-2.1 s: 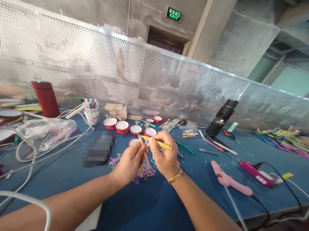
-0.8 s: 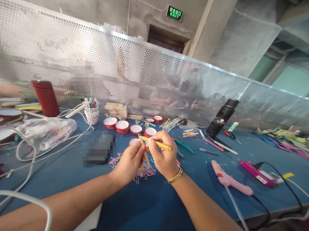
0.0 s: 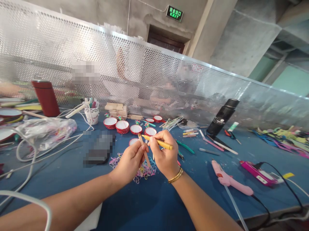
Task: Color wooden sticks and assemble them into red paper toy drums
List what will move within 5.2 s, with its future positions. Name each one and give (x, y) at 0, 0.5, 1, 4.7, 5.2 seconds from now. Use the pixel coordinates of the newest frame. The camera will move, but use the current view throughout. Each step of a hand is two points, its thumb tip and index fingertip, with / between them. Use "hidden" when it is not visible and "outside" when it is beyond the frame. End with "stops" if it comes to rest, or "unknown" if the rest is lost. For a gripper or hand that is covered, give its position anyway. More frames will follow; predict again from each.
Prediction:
yellow marker: (158, 142) (159, 142) (157, 142) (148, 148) (146, 150)

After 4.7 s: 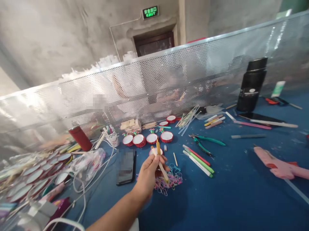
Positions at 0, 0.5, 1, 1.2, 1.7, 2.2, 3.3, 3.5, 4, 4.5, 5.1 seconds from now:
yellow marker: (161, 160) (161, 162) (161, 163) (161, 162) (172, 146) (172, 159) (170, 162) stops
left hand: (161, 154)/(162, 163) (162, 156)/(164, 164) (161, 156)/(164, 164) (162, 157)/(164, 166) (160, 157)/(164, 165) (161, 157)/(165, 166) (163, 160)/(167, 165) stops

